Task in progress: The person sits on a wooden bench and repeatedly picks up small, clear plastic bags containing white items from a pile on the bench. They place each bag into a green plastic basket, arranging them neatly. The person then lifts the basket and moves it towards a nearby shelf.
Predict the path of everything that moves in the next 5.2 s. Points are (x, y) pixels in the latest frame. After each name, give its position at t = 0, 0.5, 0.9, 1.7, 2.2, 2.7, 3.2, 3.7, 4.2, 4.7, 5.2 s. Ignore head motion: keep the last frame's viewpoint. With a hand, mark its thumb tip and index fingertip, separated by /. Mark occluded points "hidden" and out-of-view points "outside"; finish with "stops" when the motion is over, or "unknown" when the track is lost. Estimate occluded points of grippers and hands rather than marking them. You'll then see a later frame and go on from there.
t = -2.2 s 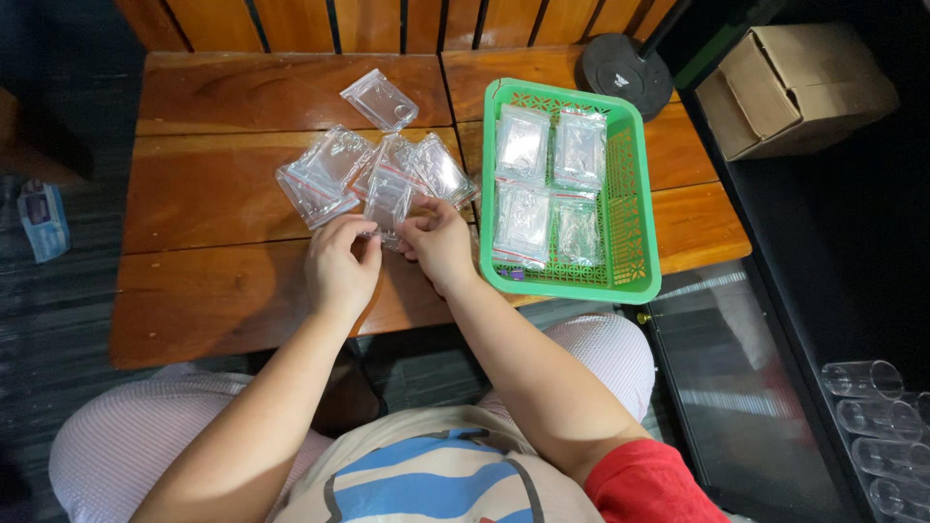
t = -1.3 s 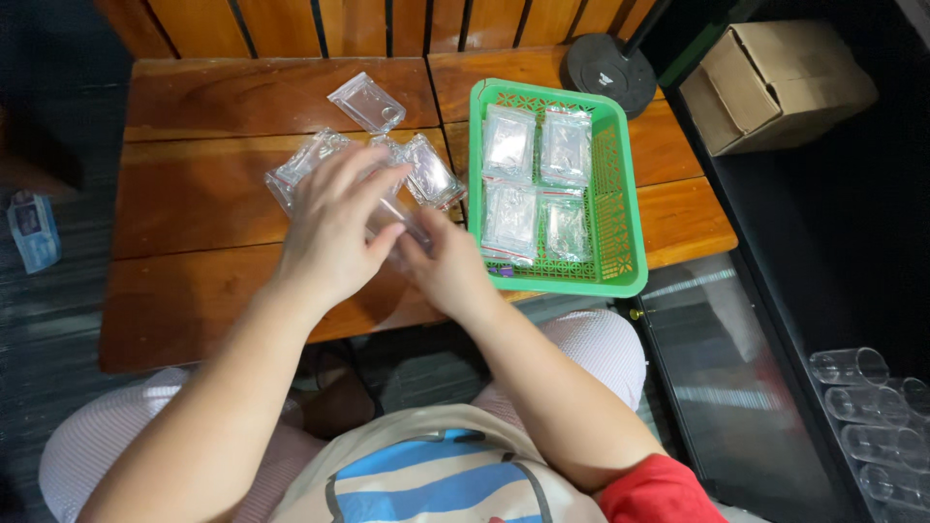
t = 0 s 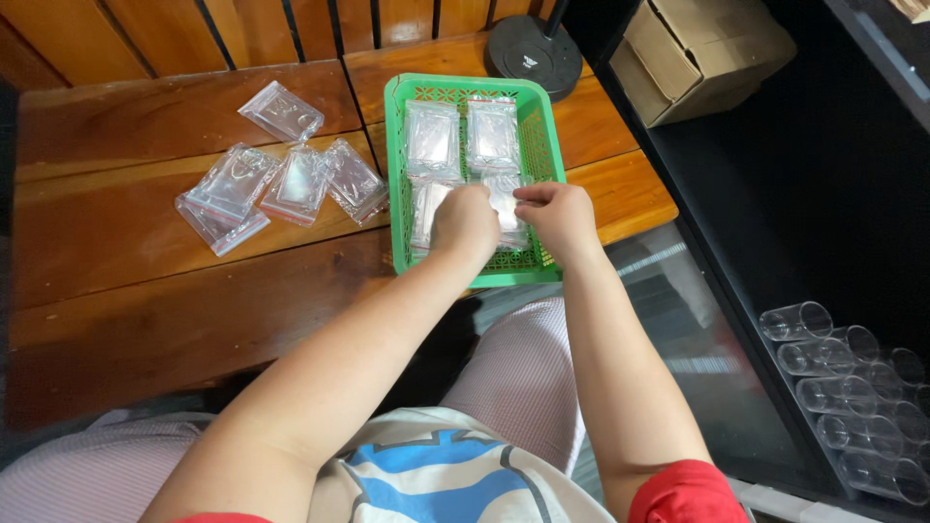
small clear plastic bag: (501, 208) (496, 201) (495, 198) (488, 225) (488, 225) (488, 225) (488, 225) (488, 225) hidden hidden hidden
small clear plastic bag: (235, 183) (235, 183) (235, 183) (251, 172) (250, 173) (285, 205) (409, 230) (497, 172) (504, 200) (503, 199) (487, 216)
left hand: (492, 218)/(491, 207) (503, 220)/(504, 229) (505, 223)/(505, 217) (267, 186)/(233, 162) (259, 194)/(230, 168) (291, 229)/(270, 185) (390, 253)/(404, 209) (478, 197)/(456, 151) (501, 236)/(499, 213) (511, 247)/(501, 226) (419, 222)/(416, 188)
right hand: (519, 213)/(517, 192) (509, 208)/(512, 198) (514, 208)/(514, 193) (320, 227)/(314, 205) (283, 242)/(281, 224) (307, 197)/(298, 176) (426, 206)/(411, 182) (523, 193)/(526, 171) (527, 224)/(522, 202) (527, 228)/(517, 208) (482, 196)/(488, 170)

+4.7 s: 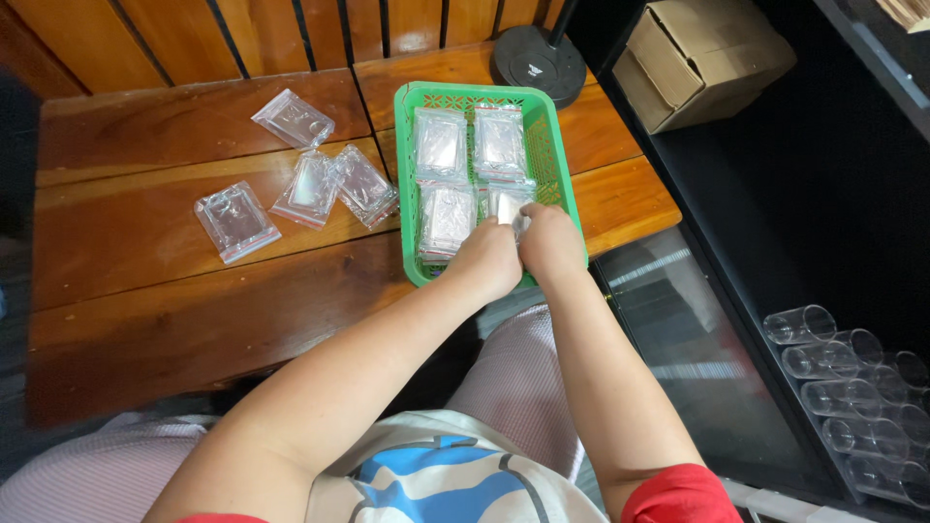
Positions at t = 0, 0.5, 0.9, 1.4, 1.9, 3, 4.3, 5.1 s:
small clear plastic bag: (509, 205) (493, 221) (493, 221) (493, 221) (493, 221) hidden hidden hidden
small clear plastic bag: (237, 221) (237, 221) (232, 220) (221, 216) (227, 209) (439, 181) (510, 203) (504, 219)
left hand: (516, 252)/(507, 231) (426, 227)/(424, 194) (234, 239)/(218, 221) (231, 262)/(226, 244) (213, 233)/(206, 230) (433, 196)/(407, 168) (513, 232)/(512, 238) (320, 191)/(320, 183)
right hand: (532, 233)/(521, 214) (488, 202)/(494, 176) (329, 223)/(319, 198) (236, 261)/(234, 251) (251, 234)/(254, 230) (466, 206)/(474, 190) (534, 234)/(526, 218) (362, 196)/(359, 175)

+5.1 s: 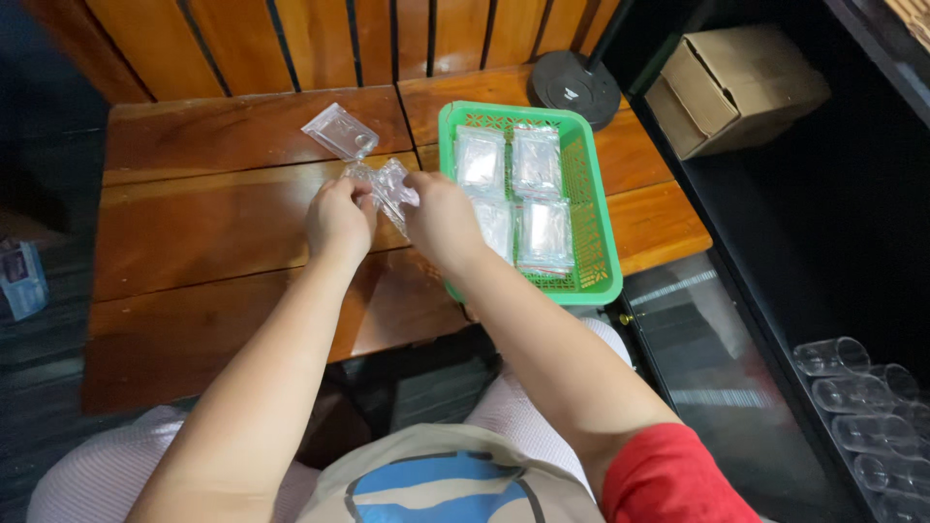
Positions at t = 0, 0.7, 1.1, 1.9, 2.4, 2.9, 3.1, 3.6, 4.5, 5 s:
small clear plastic bag: (397, 189) (367, 181) (360, 186) (538, 162) (555, 217) (550, 223) (551, 224) (546, 231) stops
left hand: (367, 198)/(368, 191) (373, 200)/(368, 190) (368, 195)/(360, 187) (510, 184)/(497, 167) (547, 244)/(544, 224) (550, 253)/(539, 238) (557, 250)/(540, 232) (365, 188)/(359, 180) (346, 200)/(335, 190) (333, 188)/(328, 181)
right hand: (408, 205)/(407, 185) (387, 191)/(389, 178) (380, 218)/(377, 194) (523, 210)/(558, 189) (568, 250)/(572, 229) (568, 255)/(565, 238) (568, 256)/(568, 232) (451, 228)/(456, 196) (347, 199)/(359, 203) (354, 194)/(364, 182)

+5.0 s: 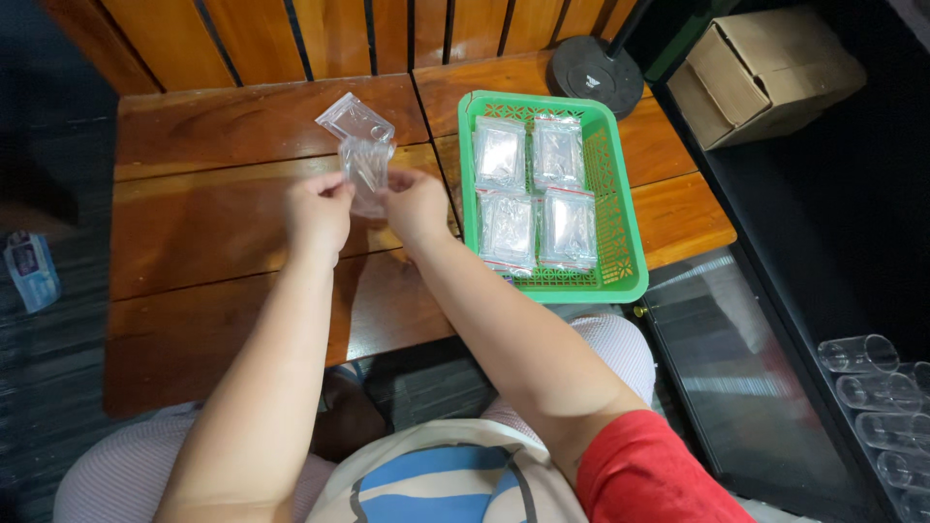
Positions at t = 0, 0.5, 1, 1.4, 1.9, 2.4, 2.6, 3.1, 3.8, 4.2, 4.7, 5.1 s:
small clear plastic bag: (365, 174) (502, 149) (588, 215) (577, 219) (577, 217) (571, 225) stops
small clear plastic bag: (355, 121) (355, 121) (355, 121) (355, 121) (355, 121) (355, 121) (355, 121) (355, 125) (350, 121) (361, 136) (416, 117) (527, 186)
left hand: (353, 184)/(347, 176) (479, 176)/(475, 154) (578, 236)/(571, 212) (578, 242)/(560, 221) (582, 239)/(563, 213) (489, 201)/(480, 181) (441, 187)/(437, 174) (346, 161)/(331, 154) (359, 141)/(345, 134) (352, 144)/(341, 138) (393, 145)/(381, 114) (525, 220)/(524, 198)
right hand: (375, 191)/(385, 178) (520, 179)/(530, 153) (600, 234)/(597, 213) (592, 242)/(588, 224) (589, 235)/(590, 211) (514, 201)/(519, 171) (453, 185)/(458, 149) (376, 137)/(375, 113) (362, 132)/(363, 116) (377, 145)/(375, 126) (431, 146)/(439, 119) (540, 210)/(550, 185)

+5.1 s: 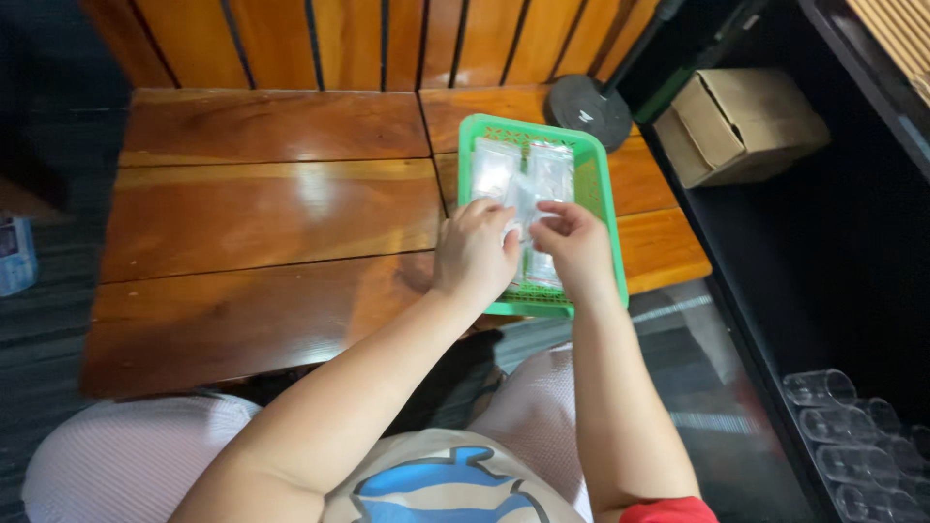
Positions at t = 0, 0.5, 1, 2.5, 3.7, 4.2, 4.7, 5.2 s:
green plastic basket: (538, 214) (538, 214) (538, 214) (526, 202) (541, 224) (555, 222) (558, 215) (556, 214)
small clear plastic bag: (519, 205) (502, 240) (503, 232) (539, 244) stops
left hand: (516, 235)/(515, 215) (503, 273)/(496, 263) (509, 272)/(495, 259) (526, 270)/(508, 240) (520, 277)/(518, 248) (538, 285)/(530, 253) (544, 287)/(535, 246) (538, 291)/(535, 262)
right hand: (530, 228)/(540, 205) (520, 252)/(523, 232) (519, 250)/(518, 237) (542, 318)/(556, 283) (546, 329)/(559, 309) (560, 331)/(569, 305) (572, 333)/(580, 316) (569, 332)/(574, 309)

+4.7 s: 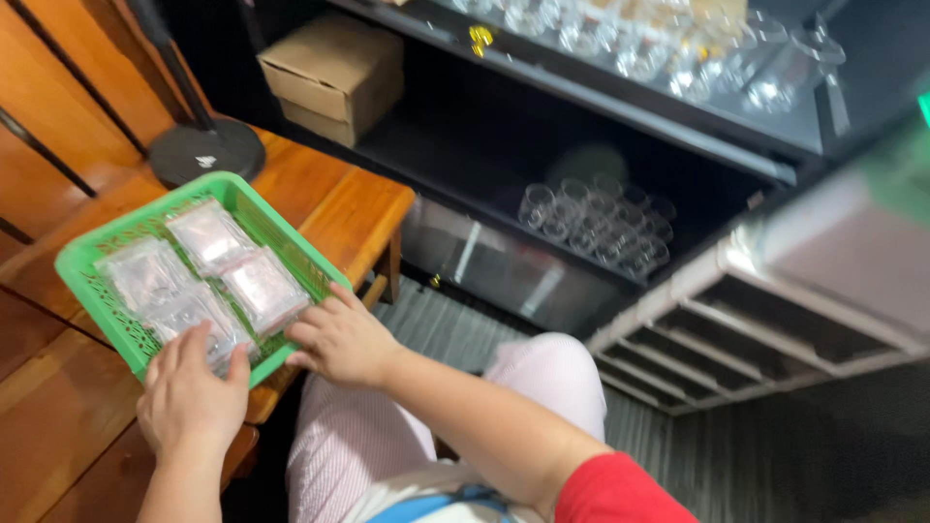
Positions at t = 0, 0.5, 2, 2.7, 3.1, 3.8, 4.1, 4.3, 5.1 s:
green plastic basket: (201, 279) (193, 281) (233, 275) (263, 257) (246, 252) (254, 248) (289, 230) (321, 218) (408, 180)
left hand: (240, 349)/(205, 322) (236, 357)/(212, 336) (197, 341)/(178, 318) (178, 291)/(113, 293) (236, 337)/(173, 342) (229, 330)/(184, 334) (238, 307)/(198, 299) (263, 283)/(226, 276) (342, 199)/(320, 193)
right hand: (285, 364)/(294, 338) (282, 367)/(286, 338) (315, 265)/(324, 257) (321, 295)/(329, 295) (289, 292)/(307, 299) (342, 252)/(357, 258) (364, 257)/(375, 264) (387, 253)/(396, 258) (449, 232)/(458, 244)

